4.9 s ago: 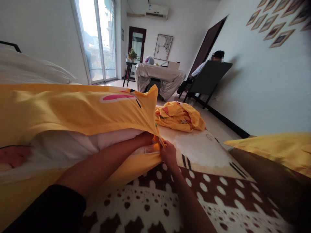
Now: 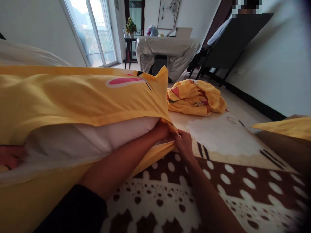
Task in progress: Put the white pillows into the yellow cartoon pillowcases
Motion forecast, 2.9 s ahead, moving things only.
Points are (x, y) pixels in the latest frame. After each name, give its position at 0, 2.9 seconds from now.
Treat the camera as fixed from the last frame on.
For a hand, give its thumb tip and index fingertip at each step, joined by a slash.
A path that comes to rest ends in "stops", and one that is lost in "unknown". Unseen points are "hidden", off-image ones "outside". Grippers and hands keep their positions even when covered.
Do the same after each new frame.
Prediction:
yellow cartoon pillowcase: (87, 116) (109, 137)
white pillow: (87, 139) (114, 100)
left hand: (172, 133)/(170, 131) (38, 121)/(36, 134)
right hand: (172, 131)/(169, 133) (192, 154)/(195, 157)

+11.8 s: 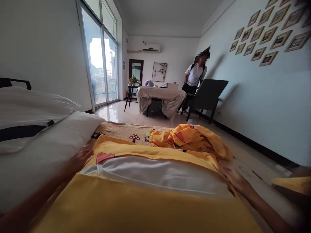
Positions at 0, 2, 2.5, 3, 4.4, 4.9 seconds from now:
yellow cartoon pillowcase: (151, 197) hidden (157, 209) (153, 202) (145, 207) (137, 197)
white pillow: (155, 175) hidden (163, 172) (158, 177) (152, 174) (153, 174)

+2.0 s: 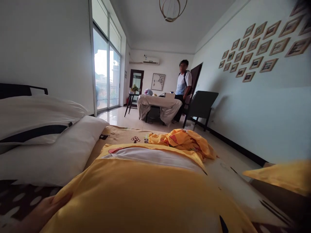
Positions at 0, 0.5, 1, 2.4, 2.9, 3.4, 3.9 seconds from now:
yellow cartoon pillowcase: hidden (155, 178) (152, 179) (147, 179) (141, 174) (147, 179) (147, 178)
white pillow: hidden (159, 157) (156, 163) (152, 159) (152, 160) (151, 161) (153, 159)

